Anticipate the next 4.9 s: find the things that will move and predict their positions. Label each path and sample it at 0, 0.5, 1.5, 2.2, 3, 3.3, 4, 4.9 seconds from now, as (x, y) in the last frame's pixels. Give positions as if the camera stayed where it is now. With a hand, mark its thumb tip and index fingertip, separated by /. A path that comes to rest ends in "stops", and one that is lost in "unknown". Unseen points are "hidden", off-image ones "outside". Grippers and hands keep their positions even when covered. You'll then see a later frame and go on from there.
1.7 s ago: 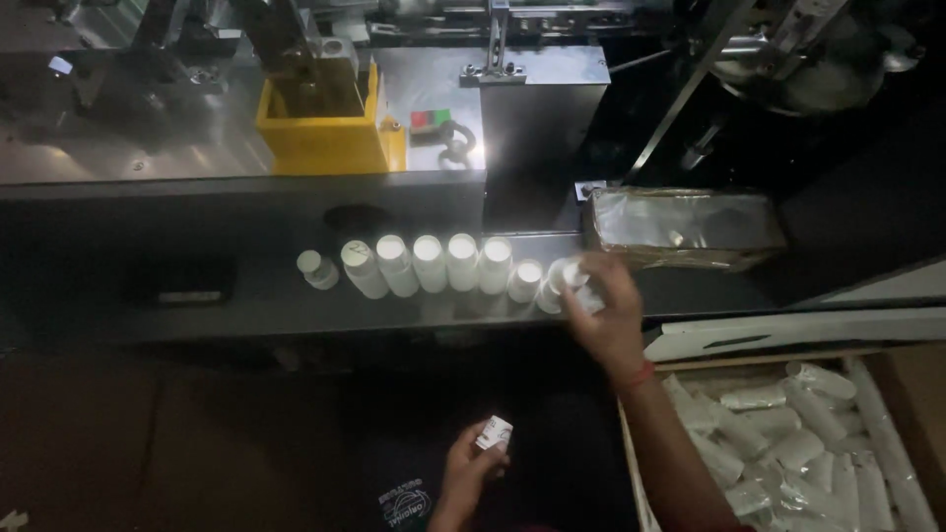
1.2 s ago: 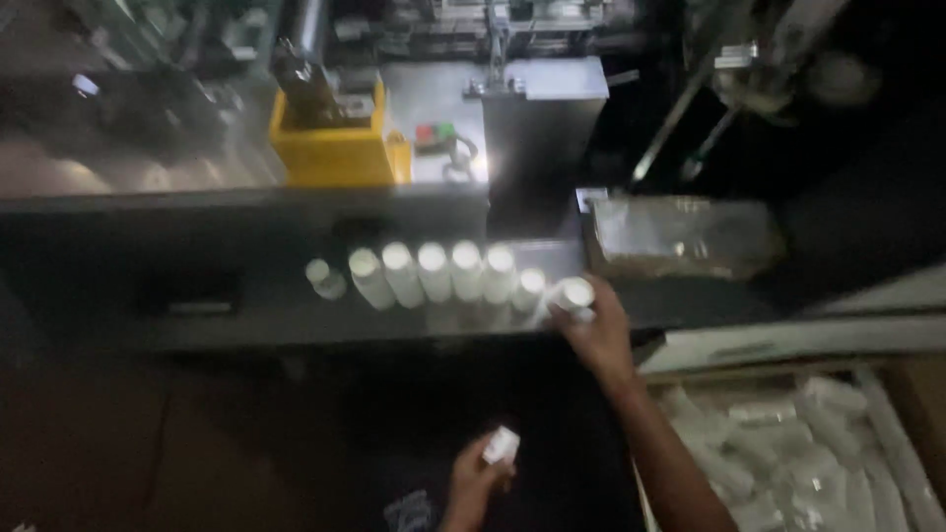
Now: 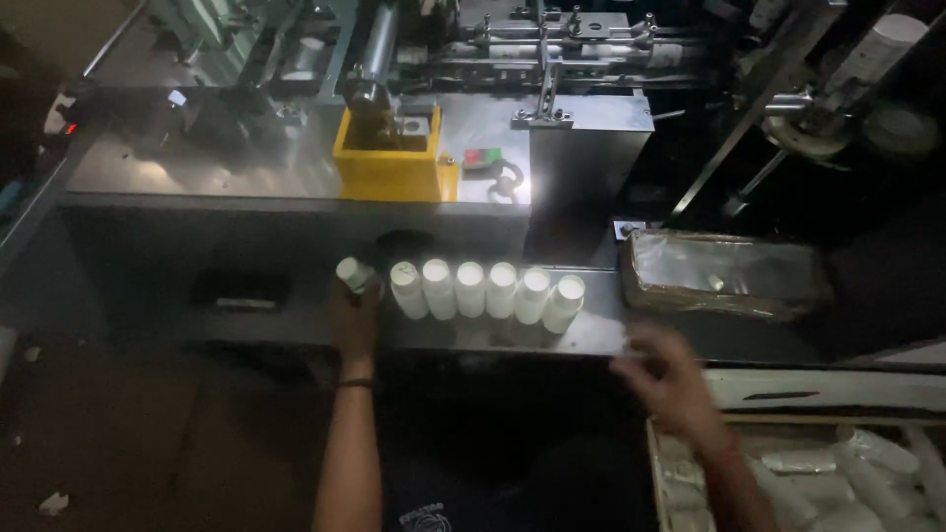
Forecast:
stack of white paper cups: (563, 303) (563, 303) (563, 303) (563, 303) (544, 334) (539, 343) (522, 510) hidden
clear plastic sleeve: hidden (676, 267) (525, 389) (523, 471) (623, 353) (544, 333) (530, 484) hidden
left hand: (374, 279)/(362, 273) (375, 278)/(365, 277) (528, 401)/(529, 399) (513, 406)/(514, 429) (537, 285)/(556, 294) (521, 361)/(531, 355) (530, 479)/(531, 478) (525, 467)/(524, 465)
right hand: (617, 363)/(624, 335) (676, 278)/(686, 258) (548, 418)/(538, 410) (540, 405)/(529, 424) (603, 284)/(597, 260) (551, 325)/(558, 329) (560, 408)/(566, 409) (685, 332)/(674, 305)

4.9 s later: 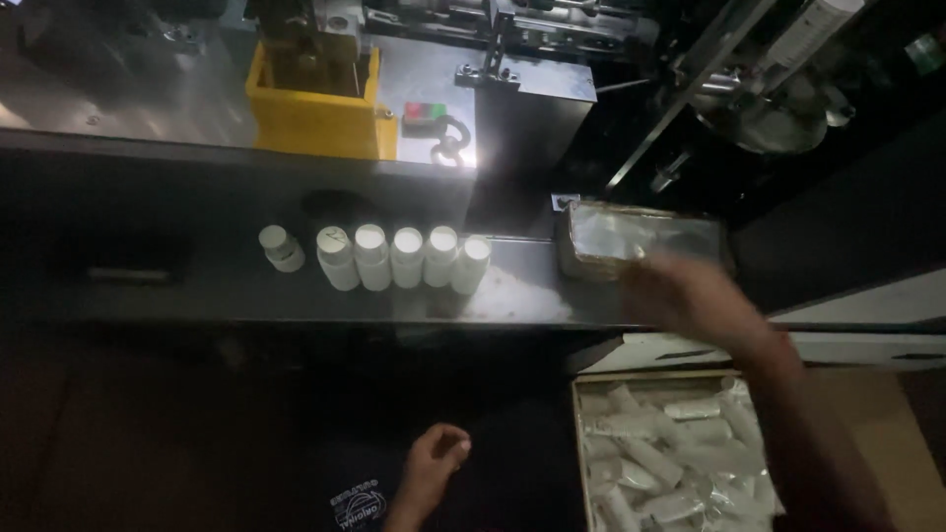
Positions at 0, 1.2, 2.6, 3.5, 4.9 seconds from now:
stack of white paper cups: (470, 266) (470, 266) (470, 266) (434, 435) (468, 482)
clear plastic sleeve: hidden (481, 390) (478, 513) (437, 430) (468, 464)
left hand: (469, 441)/(467, 439) (485, 424)/(481, 415) (450, 452)/(454, 470) (453, 378)/(456, 374) (486, 447)/(481, 437)
right hand: (628, 305)/(617, 280) (491, 367)/(481, 356) (481, 472)/(492, 470) (466, 394)/(472, 390) (489, 411)/(491, 402)

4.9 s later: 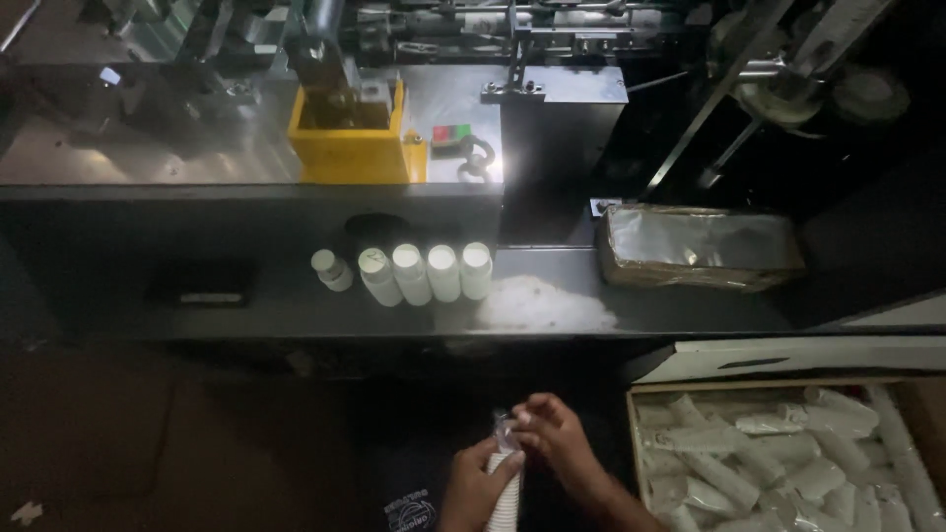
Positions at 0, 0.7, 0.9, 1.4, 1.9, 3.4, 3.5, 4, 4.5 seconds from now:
stack of white paper cups: (476, 270) (476, 270) (476, 270) (476, 270) (476, 270) (472, 279) (473, 317) outside (489, 512)
clear plastic sleeve: hidden hidden (650, 229) (624, 285) (496, 393) (498, 268) (487, 306) (461, 521) (489, 508)
left hand: (521, 456)/(518, 445) (492, 435)/(490, 436) (510, 444)/(508, 442) (508, 419)/(490, 385) (503, 430)/(505, 424) (448, 302)/(454, 295) (449, 322)/(458, 320) (474, 436)/(484, 449) (504, 460)/(499, 461)
right hand: (524, 419)/(528, 409) (642, 366)/(638, 339) (655, 248)/(664, 232) (581, 329)/(575, 322) (511, 384)/(495, 372) (489, 284)/(490, 277) (486, 305)/(488, 294) (487, 516)/(487, 503) (492, 499)/(486, 465)

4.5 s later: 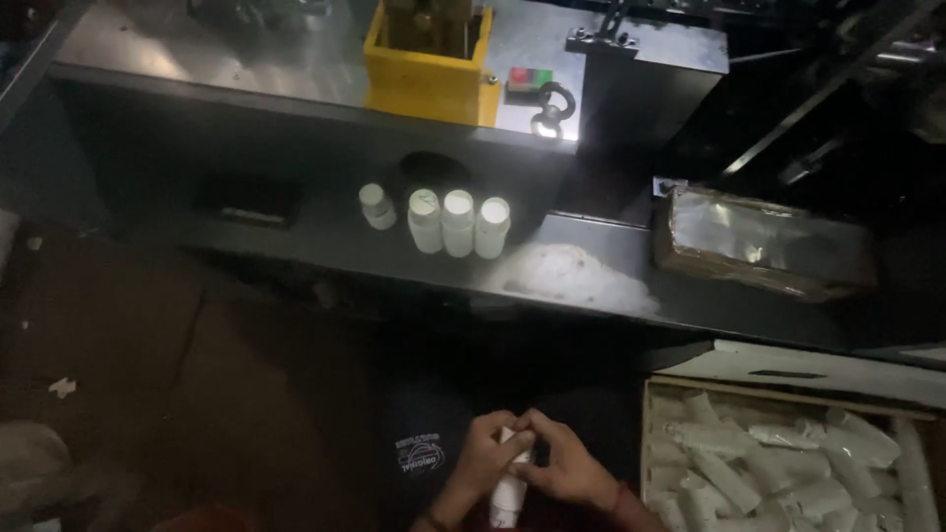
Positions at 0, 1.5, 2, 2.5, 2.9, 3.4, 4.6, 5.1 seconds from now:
stack of white paper cups: (491, 228) (491, 228) (491, 228) (491, 228) (491, 228) (491, 228) (511, 465) (528, 462)
clear plastic sleeve: hidden (711, 220) (613, 356) (558, 384) (544, 394) (535, 413) (512, 451) (526, 459)
left hand: (530, 432)/(523, 432) (565, 404)/(560, 375) (581, 403)/(562, 324) (560, 406)/(556, 399) (528, 363)/(531, 381) (489, 347)/(487, 365) (518, 412)/(523, 420) (525, 416)/(523, 406)
right hand: (515, 469)/(513, 435) (706, 241)/(724, 221) (617, 366)/(613, 360) (572, 358)/(562, 356) (567, 362)/(547, 391) (559, 338)/(547, 346) (528, 421)/(531, 410) (529, 450)/(530, 417)

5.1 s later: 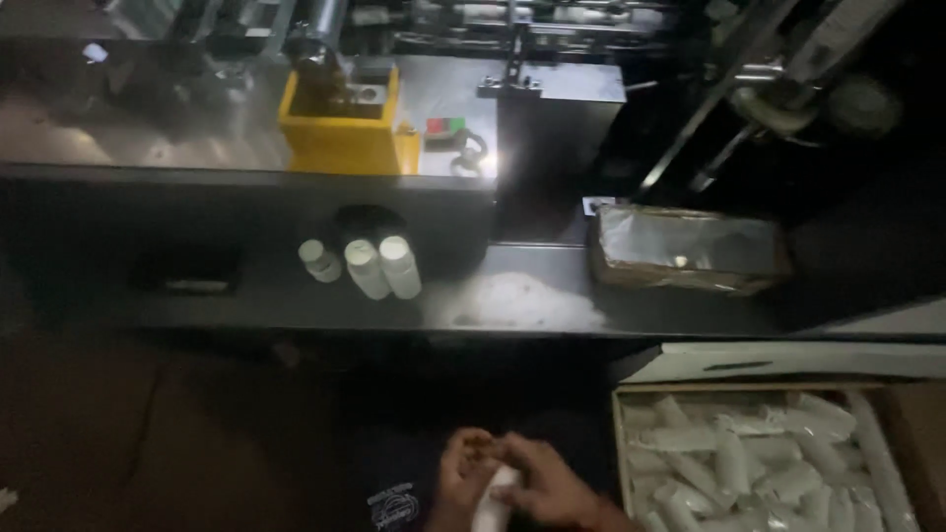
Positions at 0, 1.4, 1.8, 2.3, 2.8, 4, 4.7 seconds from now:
stack of white paper cups: (399, 267) (399, 267) (399, 267) (399, 267) (399, 267) outside (477, 499)
clear plastic sleeve: hidden (510, 435) (467, 436) (464, 420) (465, 518) (391, 518) (478, 495)
left hand: (492, 451)/(490, 442) (501, 407)/(497, 398) (459, 389)/(464, 389) (447, 398)/(453, 410) (430, 490)/(435, 511) (457, 418)/(459, 415) (485, 443)/(482, 434)
right hand: (495, 487)/(494, 452) (508, 439)/(502, 438) (473, 451)/(470, 455) (474, 408)/(465, 407) (476, 504)/(479, 504) (449, 508)/(437, 487) (477, 485)/(472, 453)

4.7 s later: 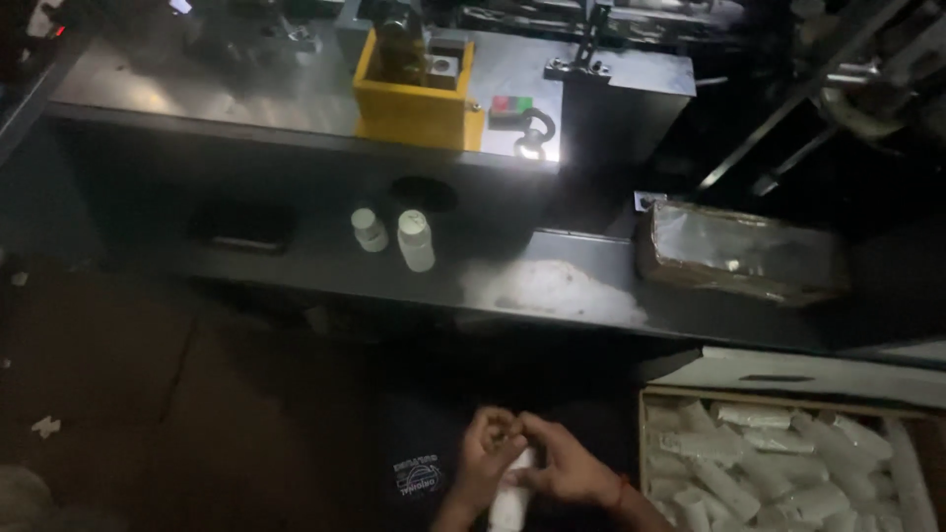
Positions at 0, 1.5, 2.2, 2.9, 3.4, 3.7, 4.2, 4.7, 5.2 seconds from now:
short stack of white paper cups: (368, 231) (368, 231) (368, 231) (368, 231) (368, 231) (368, 231) (368, 231) (387, 226) (517, 372)
stack of white paper cups: hidden hidden (603, 416) (480, 253) stops
stack of white paper cups: hidden hidden (566, 472) (492, 430) (486, 406) (471, 428) (501, 323) (528, 265) (521, 263)
left hand: (523, 435)/(518, 426) (462, 304)/(432, 281) (531, 434)/(551, 438) (486, 406)/(504, 409) (487, 382)/(505, 392) (471, 400)/(482, 405) (482, 345)/(449, 306) (399, 231)/(373, 231) (512, 401)/(512, 373)
right hand: (513, 477)/(509, 443) (843, 85)/(850, 39) (594, 449)/(574, 397) (462, 280)/(480, 252) (488, 300)/(491, 275) (460, 265)/(471, 231) (499, 346)/(508, 291) (514, 289)/(536, 249) (514, 383)/(518, 338)

